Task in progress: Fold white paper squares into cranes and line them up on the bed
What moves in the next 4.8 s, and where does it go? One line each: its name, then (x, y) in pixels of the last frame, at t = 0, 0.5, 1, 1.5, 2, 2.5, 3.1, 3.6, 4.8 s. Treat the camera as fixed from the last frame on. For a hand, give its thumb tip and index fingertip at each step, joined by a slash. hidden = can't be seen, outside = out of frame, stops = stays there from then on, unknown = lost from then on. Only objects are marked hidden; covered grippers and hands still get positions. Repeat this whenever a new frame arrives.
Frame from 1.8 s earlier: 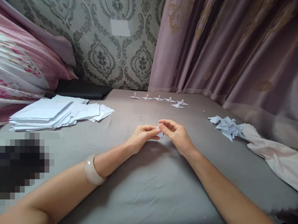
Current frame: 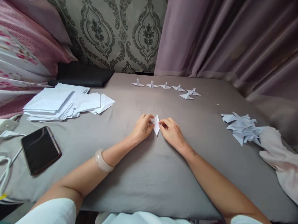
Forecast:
left hand: (152, 125)/(155, 121) (152, 126)/(155, 126) (152, 124)/(153, 126) (153, 123)/(153, 125) (153, 124)/(153, 126) (152, 124)/(153, 124) (144, 124)/(151, 125) (150, 129)/(152, 129) (154, 123)/(153, 125)

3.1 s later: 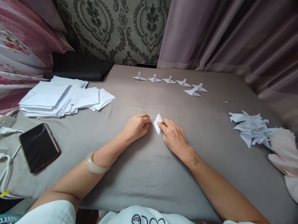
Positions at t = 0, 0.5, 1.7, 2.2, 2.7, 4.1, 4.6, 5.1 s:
white paper crane: (158, 124) (159, 124) (159, 124) (162, 121) (164, 120) (159, 121) stops
left hand: (146, 123)/(152, 124) (151, 127)/(154, 128) (156, 122)/(155, 123) (161, 124)/(159, 123) (164, 124)/(161, 116) (155, 124)/(155, 126) stops
right hand: (164, 128)/(158, 127) (166, 129)/(159, 127) (168, 125)/(164, 120) (162, 125)/(165, 114) (165, 123)/(167, 120) (163, 125)/(161, 126) (162, 123)/(162, 127) (161, 123)/(162, 127)

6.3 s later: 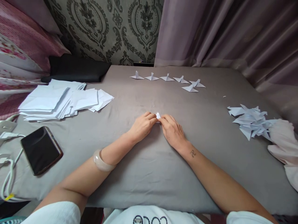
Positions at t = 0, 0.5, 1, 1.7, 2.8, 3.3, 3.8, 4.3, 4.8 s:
white paper crane: (158, 116) (158, 118) (157, 118) (157, 125) (157, 121) (157, 122) (157, 123) (158, 119) (155, 116)
left hand: (154, 122)/(158, 124) (149, 124)/(155, 126) (149, 120)/(155, 120) (154, 126)/(156, 123) (155, 120)/(154, 123) (146, 123)/(154, 115) (152, 123)/(156, 117) (159, 119)/(155, 121) (158, 116)/(155, 115)
right hand: (161, 123)/(157, 122) (165, 129)/(158, 126) (168, 124)/(160, 120) (161, 127)/(159, 122) (161, 121)/(159, 122) (169, 121)/(166, 116) (167, 122)/(164, 118) (168, 120)/(166, 117) (161, 125)/(160, 118)

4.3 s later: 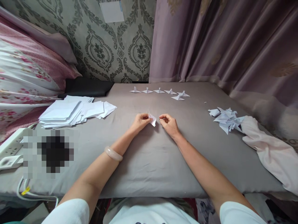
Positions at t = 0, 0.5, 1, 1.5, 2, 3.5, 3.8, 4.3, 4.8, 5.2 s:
left hand: (153, 119)/(150, 122) (152, 116)/(150, 117) (149, 116)/(149, 115) (150, 117)/(151, 118) (153, 121)/(154, 122) (153, 123)/(153, 122) (154, 121)/(154, 120) (154, 121)/(154, 121) stops
right hand: (160, 121)/(159, 119) (154, 122)/(153, 117) (156, 120)/(156, 121) (153, 122)/(154, 126) (153, 129)/(156, 134) (160, 120)/(157, 120) (158, 121)/(155, 120) (157, 122)/(155, 121) (153, 117)/(155, 123) (153, 119)/(155, 123)

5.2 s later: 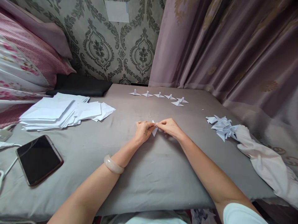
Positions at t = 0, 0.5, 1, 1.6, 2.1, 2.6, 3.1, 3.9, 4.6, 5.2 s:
left hand: (156, 127)/(157, 128) (156, 127)/(157, 127) (156, 127)/(157, 127) (156, 125)/(157, 127) (152, 127)/(151, 121) (155, 128)/(150, 130) (157, 130)/(155, 130) (154, 128)/(155, 128) stops

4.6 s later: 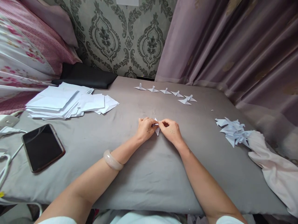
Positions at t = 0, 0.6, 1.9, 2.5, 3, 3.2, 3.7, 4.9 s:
white paper crane: (157, 127) (157, 127) (155, 119) (150, 119) (173, 105) (177, 100) (178, 98) (172, 98)
left hand: (156, 125)/(159, 126) (158, 125)/(159, 125) (152, 117)/(153, 118) (145, 118)/(144, 119) (165, 104)/(163, 106) (170, 101)/(168, 102) (171, 99)/(168, 100) (117, 109)/(118, 102)
right hand: (160, 122)/(159, 126) (160, 124)/(161, 128) (163, 121)/(165, 123) (163, 125)/(164, 127) (169, 131)/(166, 132) stops

